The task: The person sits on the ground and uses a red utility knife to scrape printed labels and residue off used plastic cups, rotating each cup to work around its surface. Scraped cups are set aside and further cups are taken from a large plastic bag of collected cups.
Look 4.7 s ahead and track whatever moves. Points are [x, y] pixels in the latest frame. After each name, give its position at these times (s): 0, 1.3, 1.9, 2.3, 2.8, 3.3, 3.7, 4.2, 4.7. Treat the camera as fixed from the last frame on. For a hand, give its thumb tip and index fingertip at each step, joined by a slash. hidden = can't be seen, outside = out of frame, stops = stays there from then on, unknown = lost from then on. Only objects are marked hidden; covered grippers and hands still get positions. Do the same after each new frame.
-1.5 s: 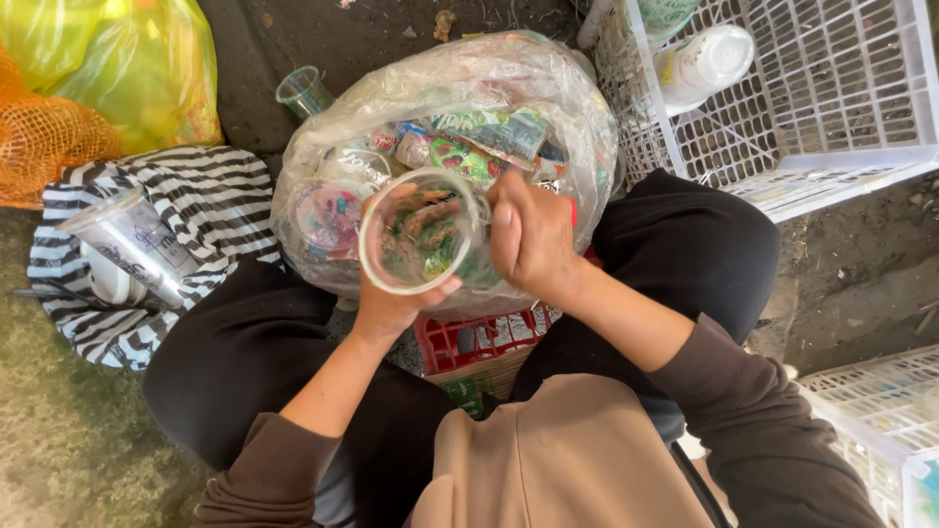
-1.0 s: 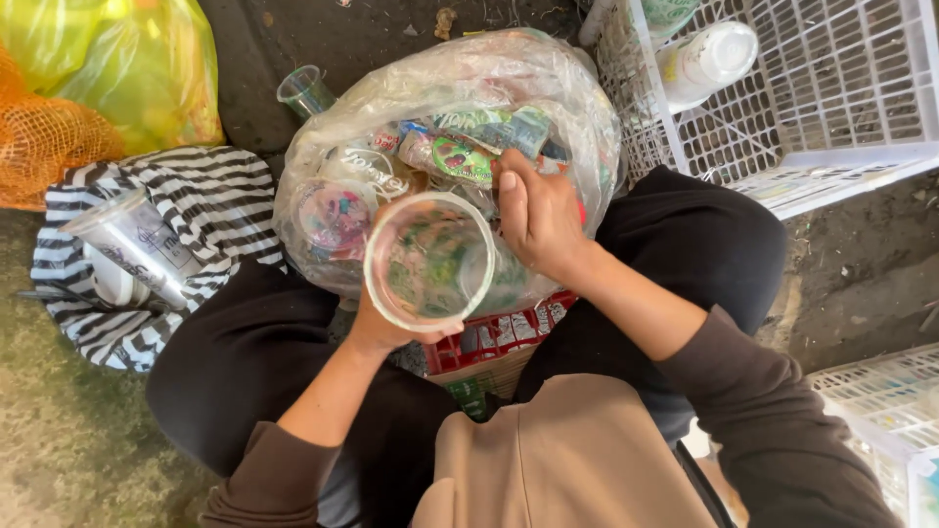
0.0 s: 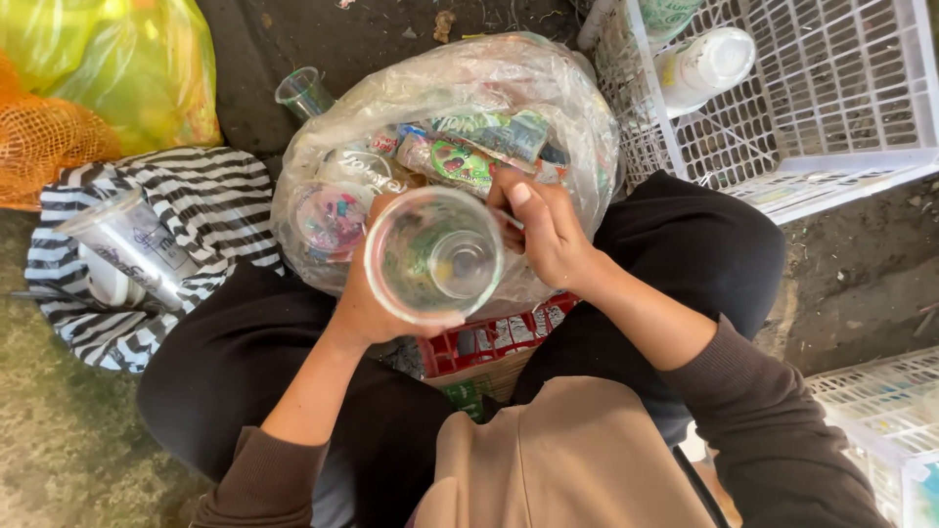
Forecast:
clear plastic cup with green print: [437, 257] [418, 236] [428, 255] [427, 255] [419, 237] [424, 248] [433, 255] [410, 238] [413, 267]
red utility knife: [509, 220] [494, 242] [581, 216] [500, 227] [491, 245] [504, 236] [508, 231] [492, 241] [598, 210]
left hand: [455, 331]/[427, 198] [447, 303]/[391, 180] [440, 302]/[403, 199] [442, 315]/[407, 199] [430, 330]/[385, 190] [470, 298]/[406, 196] [468, 313]/[416, 201] [456, 287]/[395, 189] [431, 302]/[393, 205]
right hand: [517, 184]/[504, 220] [504, 219]/[496, 232] [502, 175]/[498, 187] [508, 183]/[498, 201] [500, 226]/[498, 239] [520, 204]/[508, 217] [522, 179]/[510, 196] [519, 204]/[507, 220] [506, 169]/[506, 182]

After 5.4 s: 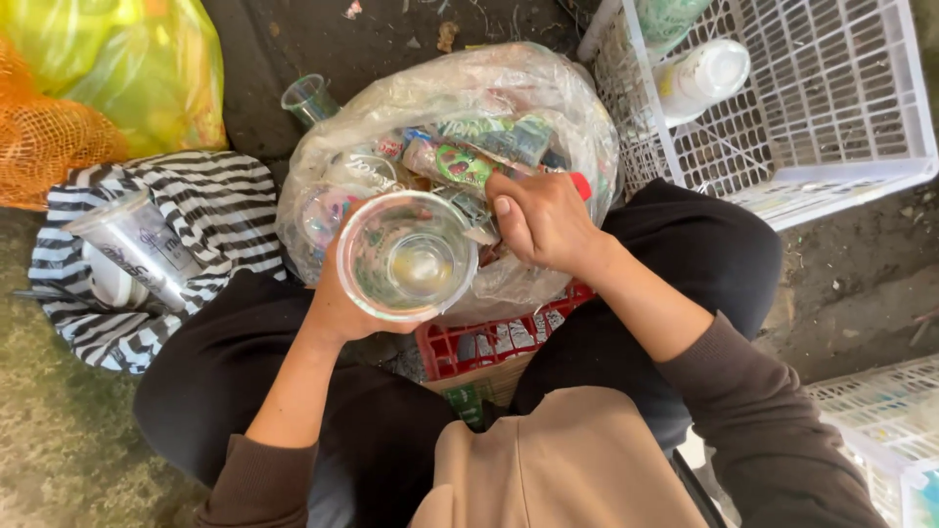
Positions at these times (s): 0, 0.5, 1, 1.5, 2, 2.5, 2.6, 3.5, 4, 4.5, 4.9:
clear plastic cup with green print: [409, 257] [428, 232] [423, 259] [451, 296] [426, 238] [456, 140] outside [675, 9] stops
clear plastic cup with green print: [311, 101] [311, 101] [311, 101] [311, 101] [311, 101] [311, 101] [311, 101] [305, 119] [310, 128] [424, 171] [413, 241]
red utility knife: [572, 188] [498, 219] [562, 190] [632, 160] [513, 170] [573, 218] [808, 58] outside [648, 58] [506, 152] [500, 222]
left hand: [432, 308]/[402, 194] [434, 305]/[396, 180] [451, 324]/[417, 205] [453, 360]/[452, 238] [463, 308]/[426, 196] [405, 228]/[377, 122] [390, 171]/[338, 109] [296, 121]/[266, 98] [299, 130]/[293, 129] [410, 233]/[402, 215] [458, 287]/[373, 168]
right hand: [498, 197]/[504, 205] [505, 205]/[503, 221] [509, 200]/[511, 214] [514, 165]/[525, 172] [507, 172]/[517, 166] [550, 164]/[529, 94] [725, 40]/[762, 2] [700, 13]/outside unknown

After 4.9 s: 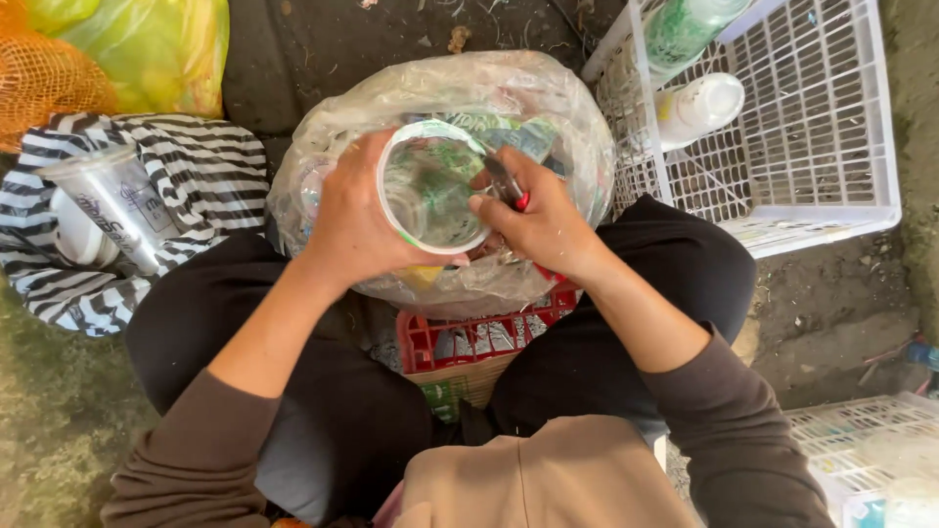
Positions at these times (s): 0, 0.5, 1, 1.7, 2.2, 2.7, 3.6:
clear plastic cup with green print: [436, 188] [421, 212] [413, 241] [413, 254] [417, 261] [425, 288] [410, 258]
red utility knife: [512, 192] [605, 185] [586, 160] [566, 161] [571, 159] [569, 150] [452, 219]
left hand: [466, 247]/[402, 115] [432, 274]/[415, 148] [408, 304]/[422, 195] [408, 315]/[436, 223] [411, 323]/[446, 228] [408, 346]/[467, 266] [367, 300]/[444, 214]
right hand: [474, 198]/[479, 184] [522, 153]/[531, 203] [489, 194]/[503, 202] [485, 206]/[497, 208] [491, 215]/[500, 216] [490, 220]/[506, 221] [475, 184]/[480, 186]

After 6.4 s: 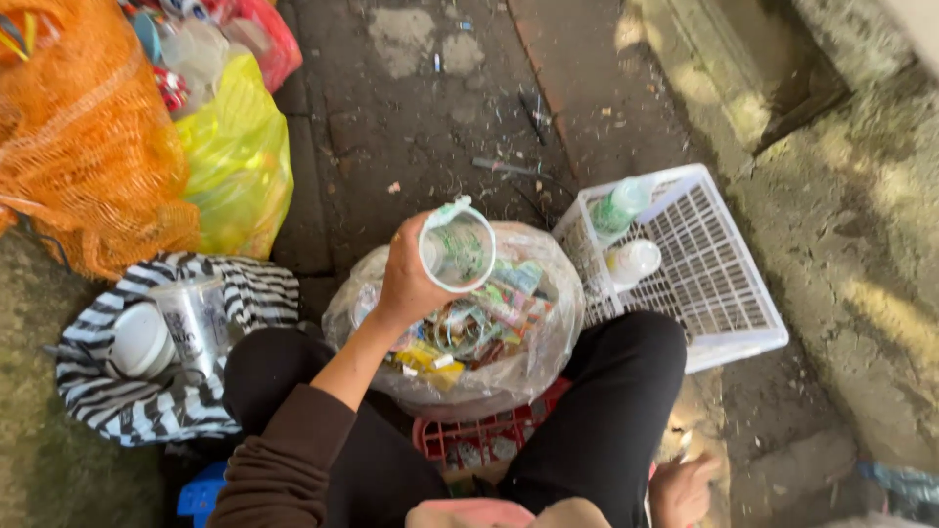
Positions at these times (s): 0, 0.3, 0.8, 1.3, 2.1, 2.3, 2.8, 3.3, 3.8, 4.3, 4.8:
clear plastic cup with green print: [456, 248] [468, 291] [446, 327] [417, 304] [447, 327] [458, 344] [450, 349] [448, 361] [443, 378] [445, 382] [458, 333]
red utility knife: hidden hidden [464, 315] [436, 291] [557, 287] [558, 275] [547, 274] [543, 262] [532, 290] [533, 291] [508, 313]
left hand: [478, 282]/[435, 212] [471, 335]/[455, 252] [436, 367]/[453, 287] [413, 341]/[414, 276] [434, 377]/[463, 304] [441, 392]/[473, 323] [435, 391]/[476, 341] [434, 394]/[477, 354] [428, 393]/[476, 361] [417, 405]/[479, 368] [454, 379]/[467, 301]
right hand: [691, 455]/[714, 462] [696, 331]/[706, 323] [478, 296]/[489, 293] [456, 292]/[442, 289] [499, 321]/[502, 313] [504, 317]/[510, 314] [498, 327]/[510, 325] [493, 318]/[513, 320] [493, 331]/[511, 334] [500, 321]/[510, 333] [512, 289]/[513, 311]

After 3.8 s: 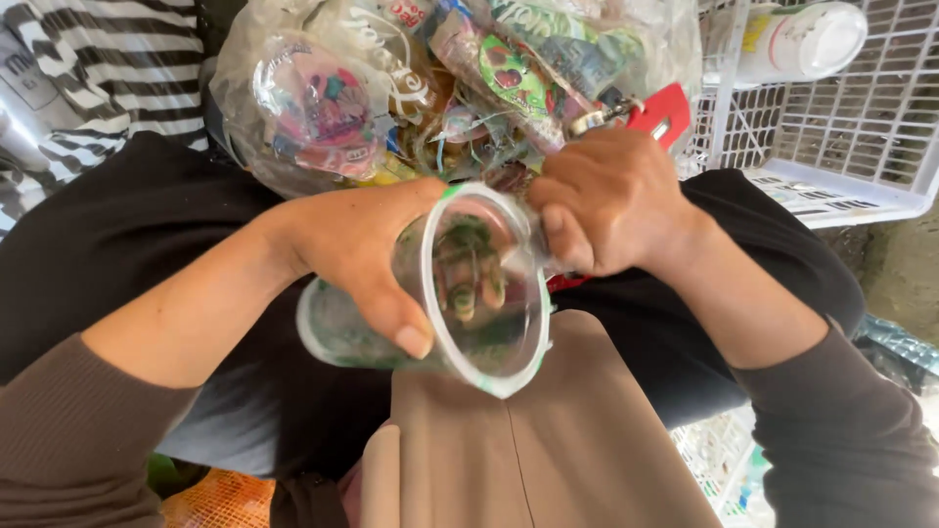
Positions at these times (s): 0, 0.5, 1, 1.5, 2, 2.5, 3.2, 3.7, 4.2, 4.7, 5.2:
clear plastic cup with green print: [445, 293] [448, 313] [484, 214] [481, 213] [490, 247] [494, 142] [496, 118] [479, 133] [511, 201] [490, 172] [497, 74]
red utility knife: [650, 123] [649, 123] [582, 160] [697, 97] [710, 74] [593, 140] [725, 104] [733, 103] [754, 84] [755, 87] [642, 104]
left hand: [414, 337]/[507, 256] [392, 369]/[512, 280] [465, 303]/[515, 139] [467, 305]/[523, 152] [454, 331]/[536, 179] [500, 251]/[511, 61] [513, 207]/[506, 31] [486, 214]/[468, 69] [501, 253]/[479, 150] [502, 242]/[481, 116] [524, 130]/[435, 15]
right hand: [547, 193]/[573, 198] [564, 177]/[570, 190] [612, 113]/[589, 151] [591, 147]/[599, 155] [589, 130]/[590, 134] [623, 56]/[602, 118] [610, 113]/[611, 125] [560, 132]/[577, 140] [560, 88]/[578, 108] [592, 68]/[606, 101] [690, 50]/[621, 96]

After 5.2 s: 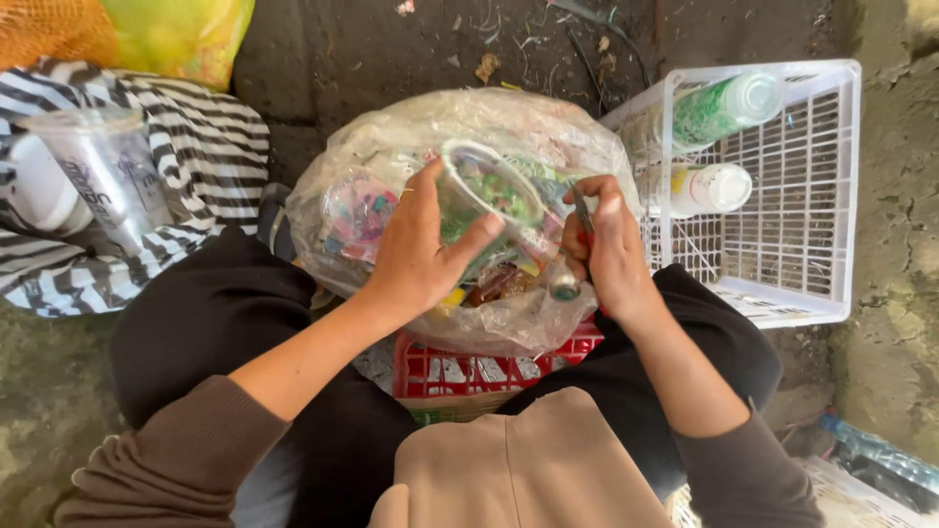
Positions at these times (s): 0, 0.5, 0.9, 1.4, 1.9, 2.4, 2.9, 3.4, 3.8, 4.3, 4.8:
clear plastic cup with green print: [484, 198] [508, 248] [492, 207] [473, 253] [469, 239] [478, 214] [485, 186] [501, 207] [497, 211] [465, 211] [454, 226]
red utility knife: [585, 220] [573, 229] [562, 237] [542, 206] [561, 249] [543, 243] [610, 255] [614, 259] [606, 273] [619, 270] [651, 253]
left hand: [502, 233]/[444, 161] [527, 322]/[507, 178] [530, 274]/[473, 158] [504, 309]/[451, 193] [502, 310]/[458, 187] [498, 291]/[436, 156] [473, 248]/[472, 219] [486, 257]/[501, 240] [490, 254]/[498, 252] [476, 257]/[483, 242] [469, 269]/[481, 258]
right hand: [609, 188]/[572, 214] [602, 194]/[537, 195] [585, 227]/[559, 242] [563, 199]/[543, 223] [574, 215]/[549, 243] [541, 253]/[544, 236] [500, 246]/[524, 222] [518, 231]/[529, 239] [513, 224]/[525, 226] [516, 230]/[528, 234] [536, 211]/[550, 217]

